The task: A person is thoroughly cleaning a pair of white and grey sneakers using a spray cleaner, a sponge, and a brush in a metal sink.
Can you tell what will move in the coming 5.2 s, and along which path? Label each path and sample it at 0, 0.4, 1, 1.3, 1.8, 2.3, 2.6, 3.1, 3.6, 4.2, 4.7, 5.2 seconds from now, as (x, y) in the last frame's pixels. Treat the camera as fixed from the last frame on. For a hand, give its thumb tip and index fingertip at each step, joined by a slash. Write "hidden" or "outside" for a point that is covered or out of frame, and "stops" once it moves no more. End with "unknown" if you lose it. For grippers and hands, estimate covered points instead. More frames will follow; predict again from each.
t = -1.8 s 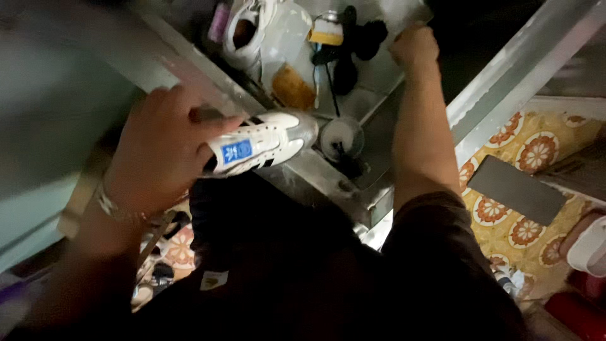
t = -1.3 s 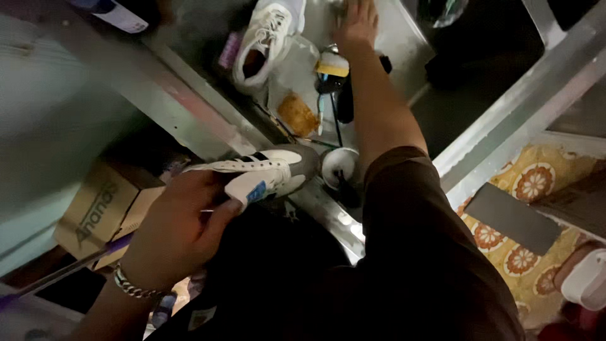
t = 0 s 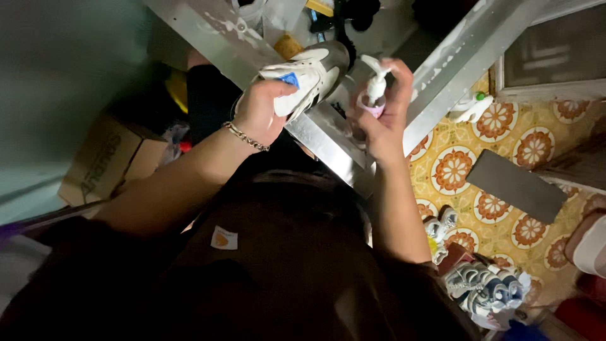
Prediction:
white sneaker with black stripes and grey toe: (305, 81) (302, 81) (266, 48) (259, 45) (258, 43) (307, 76) (307, 77) (312, 71) (311, 83) (313, 71) (320, 64) (318, 70)
small pink pump bottle: (372, 102) (356, 96) (373, 23) (358, 32) stops
yellow and green sponge: (288, 45) (288, 45) (301, 32) (307, 25) (318, 13) (363, 47) (361, 45) (370, 35) (344, 66) (337, 69) (315, 104) (333, 92)
left hand: (296, 87)/(302, 69) (287, 68)/(305, 63) (228, 29)/(264, 27) (220, 38)/(255, 31) (218, 30)/(256, 21) (279, 46)/(319, 47) (296, 62)/(311, 49) (312, 92)/(319, 67) (306, 95)/(301, 92) (299, 87)/(325, 57) stops
right hand: (353, 110)/(384, 70) (344, 103)/(376, 61) (361, 56)/(384, 23) (295, 47)/(293, 37) (312, 33)/(312, 18) (371, 41)/(367, 42) (369, 57)/(365, 65) (365, 39)/(376, 19) (346, 64)/(336, 51) (342, 77)/(338, 67) (324, 109)/(310, 90) (328, 85)/(319, 90)

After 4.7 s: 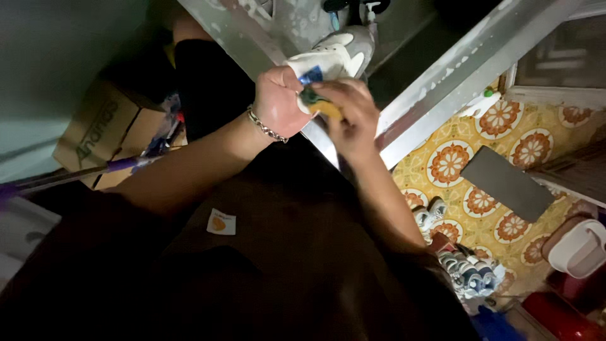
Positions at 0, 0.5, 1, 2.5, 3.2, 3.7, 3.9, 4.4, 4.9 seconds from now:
white sneaker with black stripes and grey toe: (329, 64) (326, 69) (324, 73) (328, 76) (328, 67) (325, 79) (322, 73) (332, 65) (318, 77)
yellow and green sponge: (320, 104) (339, 94) (360, 82) (361, 83) (335, 90) (360, 70) (337, 84) (319, 99) (347, 80)
left hand: (300, 83)/(338, 57) (302, 85)/(337, 59) (306, 87)/(332, 59) (306, 89)/(323, 73) (306, 84)/(313, 77) (329, 106)/(315, 118) (320, 117)/(323, 117) (311, 117)/(326, 102) (331, 120)/(347, 72)
right hand: (328, 115)/(315, 91) (334, 88)/(325, 92) (357, 74)/(349, 74) (362, 92)/(352, 79) (336, 84)/(324, 78) (365, 81)/(361, 60) (339, 77)/(331, 78) (328, 95)/(310, 86) (347, 72)/(336, 74)

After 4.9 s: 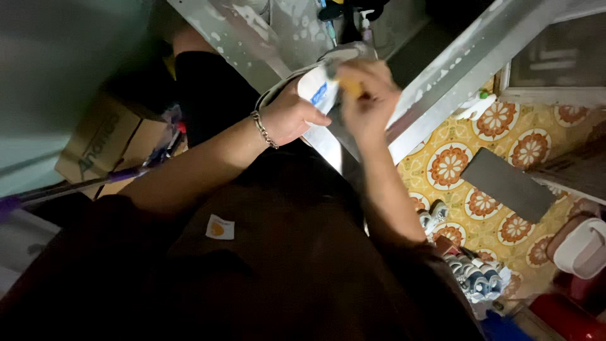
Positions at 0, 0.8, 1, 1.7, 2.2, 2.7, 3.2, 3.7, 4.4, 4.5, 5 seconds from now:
white sneaker with black stripes and grey toe: (317, 81) (318, 84) (331, 68) (317, 83) (315, 88) (330, 70) (323, 73) (317, 81) (326, 81) (322, 80) (331, 78)
yellow and green sponge: (346, 81) (347, 80) (320, 99) (345, 75) (340, 81) (321, 102) (325, 100) (354, 80) (357, 69) (348, 72) (373, 58)
left hand: (330, 121)/(345, 75) (336, 121)/(346, 85) (335, 123)/(347, 83) (331, 127)/(344, 81) (332, 131)/(339, 101) (331, 126)/(344, 89) (330, 129)/(346, 83) (322, 120)/(343, 71) (300, 31)/(354, 49) (296, 28)/(348, 43) (309, 27)/(315, 27)
right hand: (345, 75)/(335, 76) (342, 72)/(335, 75) (310, 90)/(307, 92) (341, 68)/(335, 65) (333, 70)/(328, 72) (310, 93)/(306, 94) (315, 89)/(311, 95) (353, 71)/(346, 74) (354, 66)/(355, 53) (346, 79)/(347, 63) (370, 53)/(367, 45)

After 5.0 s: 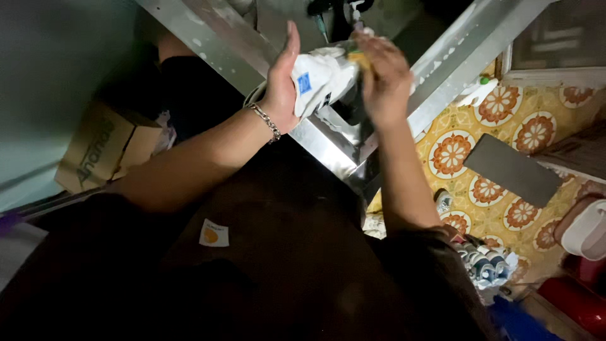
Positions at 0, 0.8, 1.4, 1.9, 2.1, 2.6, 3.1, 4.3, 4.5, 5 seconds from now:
white sneaker with black stripes and grey toe: (316, 81) (323, 78) (313, 85) (325, 81) (317, 85) (317, 89) (321, 87) (329, 99) (311, 99) (305, 94)
yellow and green sponge: (358, 58) (396, 49) (334, 85) (370, 55) (346, 73) (349, 74) (364, 68) (372, 73) (327, 111) (350, 78)
left hand: (287, 32)/(298, 27) (291, 36)/(296, 27) (300, 36)/(339, 43) (298, 33)/(325, 33) (298, 33)/(342, 52) (297, 40)/(344, 56) (299, 42)/(303, 36) (285, 30)/(357, 62) (271, 31)/(322, 58) (271, 12)/(314, 43)
right hand: (355, 53)/(351, 45) (388, 48)/(385, 41) (336, 89)/(321, 86) (372, 55)/(366, 45) (356, 82)/(339, 70) (348, 75)/(341, 66) (367, 70)/(361, 64) (379, 77)/(377, 63) (328, 112)/(320, 114) (352, 76)/(341, 73)

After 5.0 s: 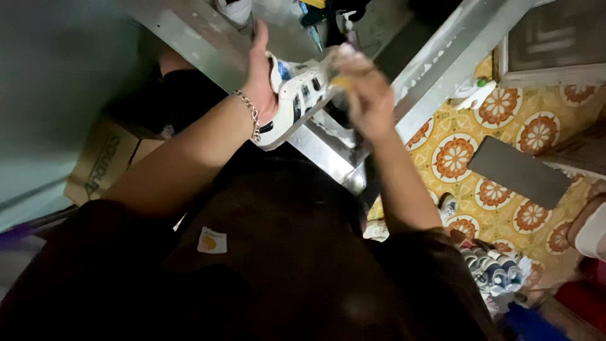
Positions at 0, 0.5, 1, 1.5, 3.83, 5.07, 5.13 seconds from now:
white sneaker with black stripes and grey toe: (298, 98) (299, 98) (299, 99) (305, 99) (294, 96) (307, 107) (310, 104)
yellow and green sponge: (340, 81) (341, 96) (331, 108) (361, 79) (314, 99) (347, 105) (371, 93)
left hand: (261, 22)/(306, 50) (269, 14)/(287, 36) (267, 13)/(316, 38) (276, 18)/(324, 51) (240, 27)/(287, 39) (335, 146)/(343, 127) (334, 148)/(344, 126)
right hand: (342, 79)/(331, 76) (346, 94)/(337, 99) (329, 101)/(321, 109) (360, 79)/(353, 81) (313, 107)/(305, 102) (362, 102)/(351, 97) (371, 96)/(363, 91)

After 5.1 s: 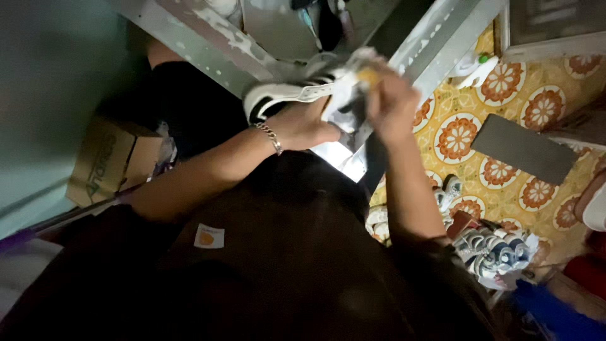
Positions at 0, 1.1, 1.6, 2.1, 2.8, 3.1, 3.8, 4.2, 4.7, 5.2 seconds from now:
white sneaker with black stripes and grey toe: (303, 93) (313, 98) (305, 98) (307, 101) (314, 99) (316, 99) (310, 95) (303, 96) (307, 96) (312, 91)
yellow and green sponge: (365, 77) (371, 76) (330, 104) (338, 99) (366, 89) (375, 82) (369, 88) (337, 90) (354, 91) (379, 87)
left hand: (330, 137)/(339, 113) (332, 151)/(331, 144) (325, 151)/(320, 147) (332, 143)/(326, 144) (331, 146)/(323, 139) (331, 148)/(329, 134) (339, 145)/(325, 136) (340, 145)/(328, 129) (340, 146)/(334, 127) (340, 145)/(322, 133)
right hand: (366, 80)/(357, 75) (367, 74)/(357, 68) (330, 101)/(327, 99) (328, 103)/(325, 98) (360, 94)/(350, 88) (367, 81)/(357, 78) (366, 87)/(361, 81) (347, 89)/(335, 83) (352, 91)/(346, 88) (381, 87)/(370, 80)

